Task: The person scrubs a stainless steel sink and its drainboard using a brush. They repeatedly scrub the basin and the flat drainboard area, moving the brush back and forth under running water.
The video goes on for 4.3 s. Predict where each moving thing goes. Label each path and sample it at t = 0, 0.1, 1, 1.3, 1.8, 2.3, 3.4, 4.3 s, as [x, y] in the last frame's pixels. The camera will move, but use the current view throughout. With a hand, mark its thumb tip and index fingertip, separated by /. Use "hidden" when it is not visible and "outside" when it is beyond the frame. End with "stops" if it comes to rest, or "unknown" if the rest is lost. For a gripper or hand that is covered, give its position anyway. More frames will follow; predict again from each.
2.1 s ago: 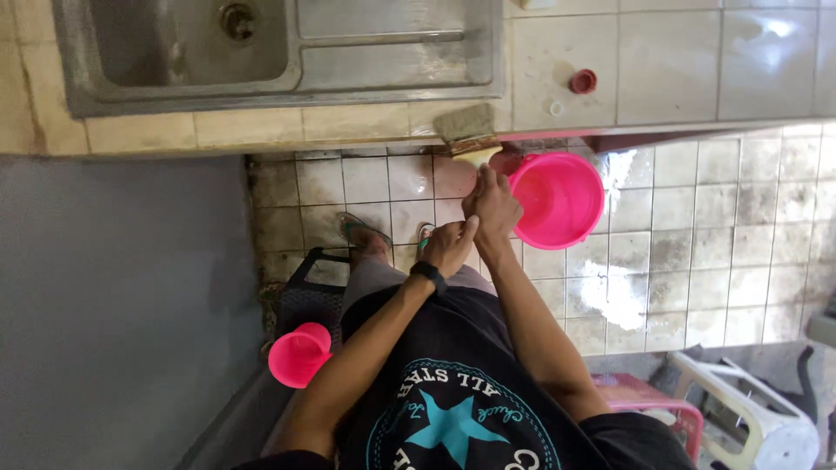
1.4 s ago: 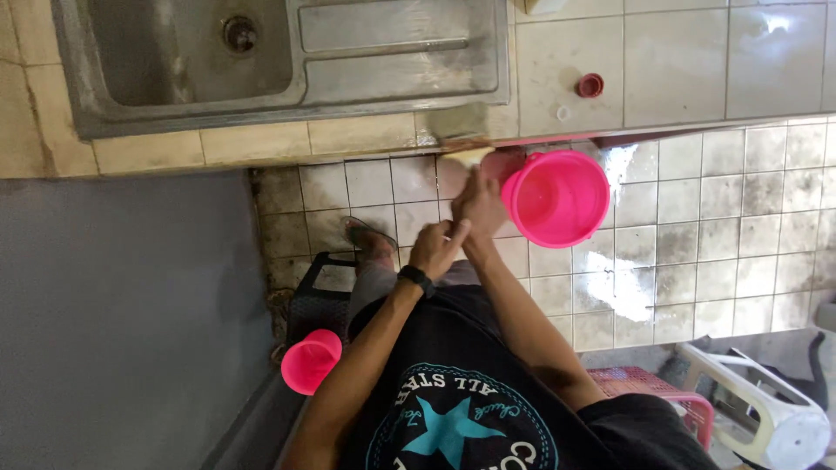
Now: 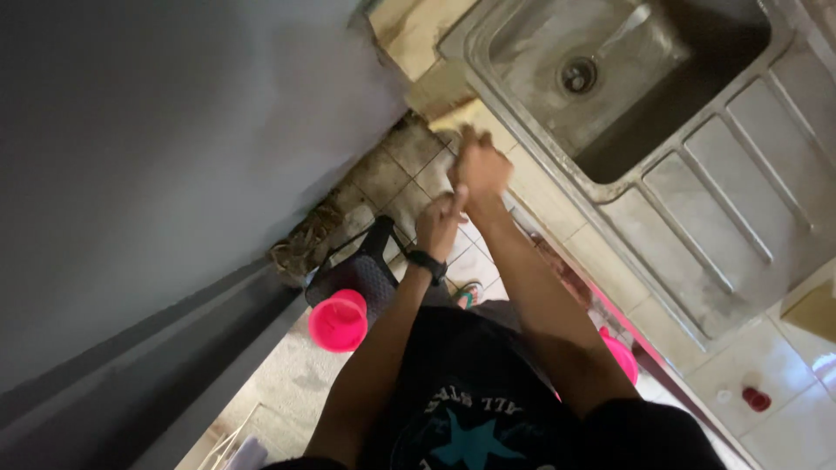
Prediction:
wide paintbrush with a cream handle: [452, 112] [439, 105] [622, 262] [598, 241] [577, 223] [630, 208] [678, 179] [707, 232]
left hand: [462, 193]/[465, 217] [451, 175]/[457, 199] [609, 338]/[571, 348] [586, 333]/[566, 326] [572, 321]/[559, 309] [635, 313]/[624, 292] [710, 305]/[730, 282] [695, 319]/[733, 305]
right hand: [462, 162]/[463, 135] [452, 142]/[451, 119] [614, 297]/[620, 282] [588, 277]/[593, 266] [569, 267]/[574, 246] [605, 253]/[599, 253] [646, 223]/[658, 207] [694, 268]/[699, 256]

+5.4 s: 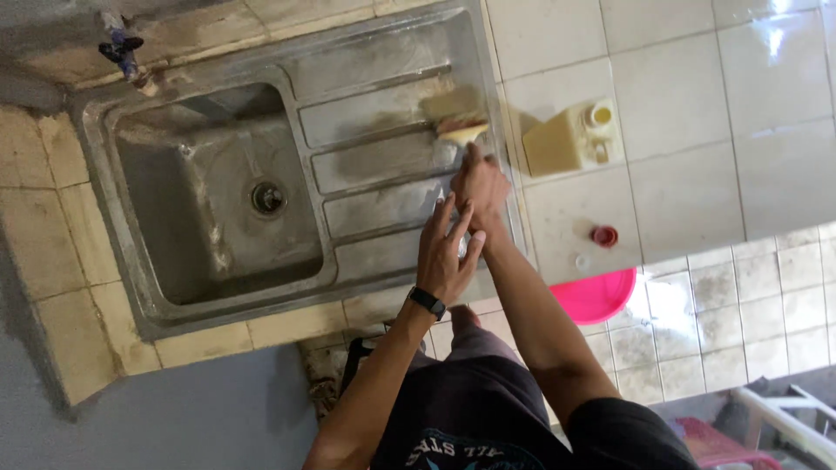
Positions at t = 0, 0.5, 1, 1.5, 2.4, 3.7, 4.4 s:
wide paintbrush with a cream handle: [462, 131] [471, 95] [510, 238] [485, 210] [427, 73] [489, 259] [507, 233]
left hand: [482, 235]/[472, 202] [495, 189]/[479, 153] [524, 358]/[516, 314] [511, 329]/[504, 294] [473, 140]/[466, 115] [534, 352]/[539, 337] [542, 352]/[544, 318]
right hand: [462, 170]/[465, 154] [475, 132]/[477, 128] [498, 272]/[507, 262] [485, 240]/[490, 230] [442, 113]/[440, 112] [499, 284]/[506, 273] [513, 255]/[509, 253]

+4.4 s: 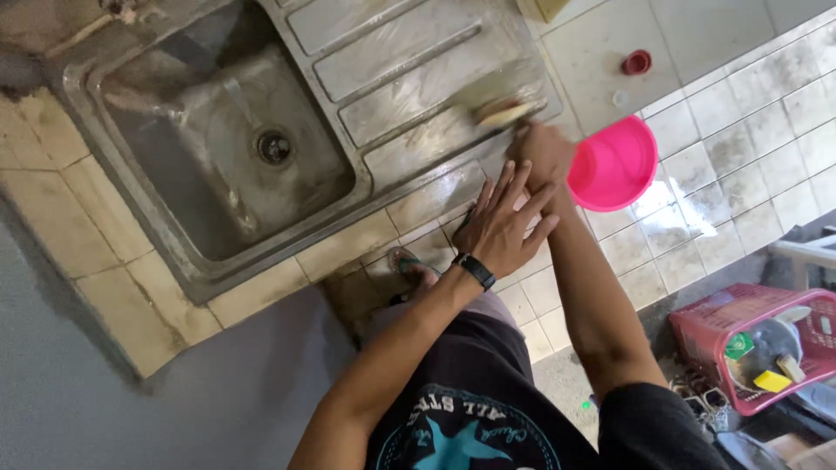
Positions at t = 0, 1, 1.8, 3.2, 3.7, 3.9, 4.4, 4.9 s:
wide paintbrush with a cream handle: [504, 114] [487, 136] [511, 112] [476, 138] [424, 159] [372, 172] [399, 171] [475, 120]
left hand: [555, 216]/[553, 182] [543, 201]/[532, 155] [476, 141]/[473, 108] [453, 150]/[461, 134] [425, 188]/[425, 157] [375, 207]/[370, 190] [422, 218]/[423, 209] [496, 211]/[496, 192]
right hand: [514, 136]/[509, 138] [514, 123]/[532, 116] [545, 103]/[546, 96] [456, 154]/[457, 144] [424, 178]/[422, 163] [368, 209]/[366, 191] [423, 202]/[412, 180] [497, 152]/[497, 150]

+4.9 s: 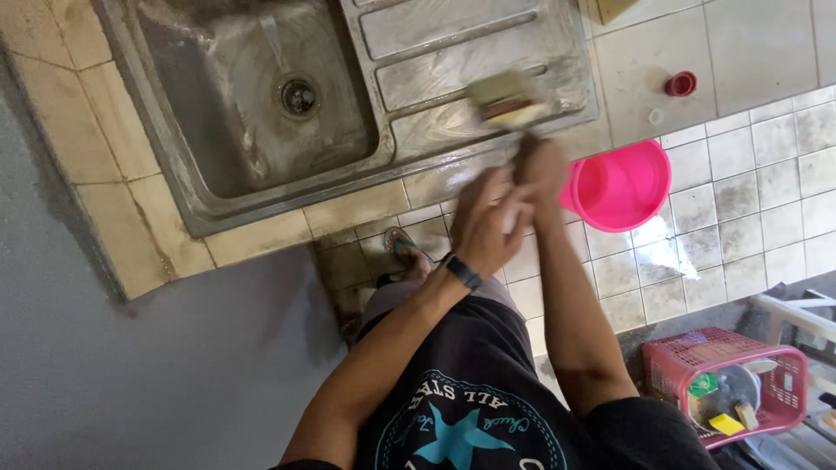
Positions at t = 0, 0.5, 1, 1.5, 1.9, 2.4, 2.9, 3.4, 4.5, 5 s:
wide paintbrush with a cream handle: [512, 112] [442, 113] [427, 80] [416, 55] [451, 2] outside outside [519, 62] [542, 107] [471, 154]
left hand: [524, 208]/[529, 189] [529, 204]/[527, 184] [486, 187]/[484, 169] [495, 164]/[491, 140] [496, 124]/[490, 95] [459, 21]/outside [497, 3]/outside [552, 201]/[551, 171] [593, 245]/[585, 227] [565, 258]/[550, 248]
right hand: [527, 150]/[526, 148] [497, 133]/[500, 127] [430, 122]/[434, 129] [436, 89]/[443, 89] [460, 40]/[462, 45] outside outside [528, 93]/[525, 96] [548, 131]/[547, 139] [492, 161]/[492, 166]

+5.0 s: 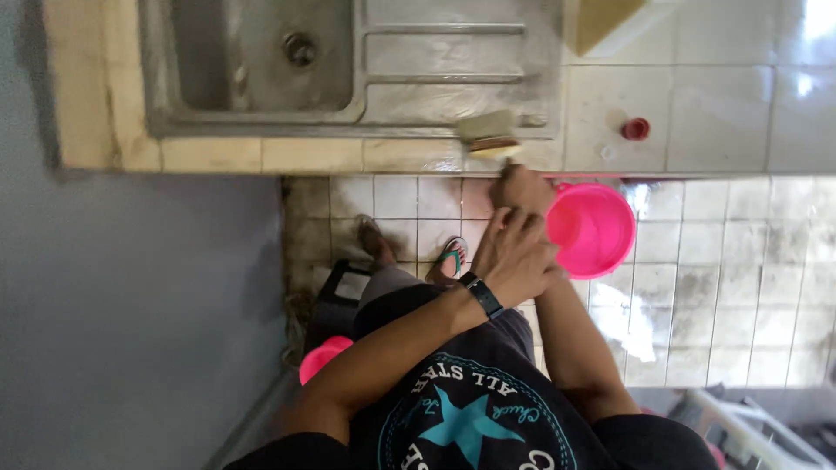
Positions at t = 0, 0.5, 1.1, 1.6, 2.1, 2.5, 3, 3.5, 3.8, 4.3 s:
wide paintbrush with a cream handle: [495, 149] [493, 163] [460, 167] [409, 117] [417, 62] [406, 2] outside outside outside outside
left hand: [555, 263]/[543, 252] [546, 276]/[534, 270] [503, 270]/[498, 266] [440, 216]/[438, 210] [431, 161]/[433, 154] [474, 92]/[471, 88] outside outside outside outside
right hand: [513, 161]/[510, 168] [496, 183]/[498, 184] [444, 200]/[446, 177] [424, 139]/[426, 125] [430, 102]/[432, 107] [417, 28]/[420, 17] outside outside outside outside

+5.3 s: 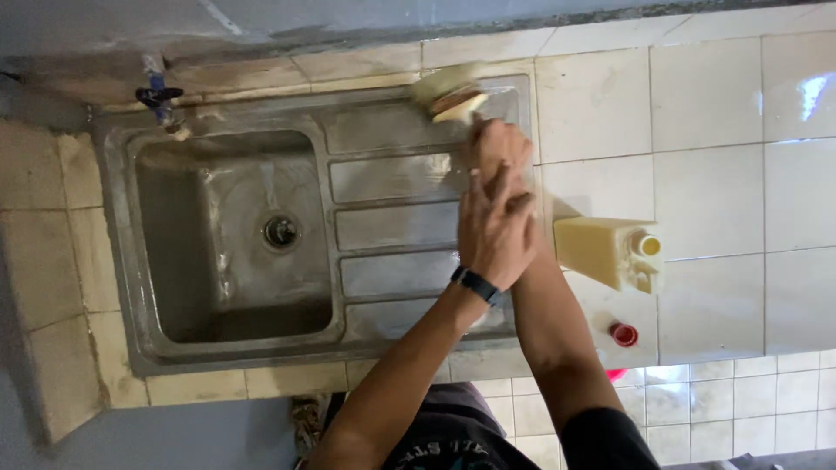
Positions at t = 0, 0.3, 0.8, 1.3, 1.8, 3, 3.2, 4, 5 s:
wide paintbrush with a cream handle: [458, 106] [524, 102] [516, 96] [485, 97] [464, 108] [380, 124] [486, 117] [396, 124] [221, 139]
left hand: [532, 217]/[535, 205] [557, 221]/[560, 202] [547, 217]/[549, 200] [527, 217]/[530, 196] [508, 234]/[514, 217] [445, 250]/[447, 231] [480, 256]/[486, 239] [370, 250]/[370, 233] [283, 243]/[280, 225]
right hand: [483, 119]/[482, 127] [522, 120]/[521, 132] [524, 117]/[519, 122] [500, 117]/[500, 131] [503, 137]/[495, 127] [401, 155]/[399, 152] [478, 148]/[486, 153] [375, 154]/[387, 162] [239, 168]/[239, 164]

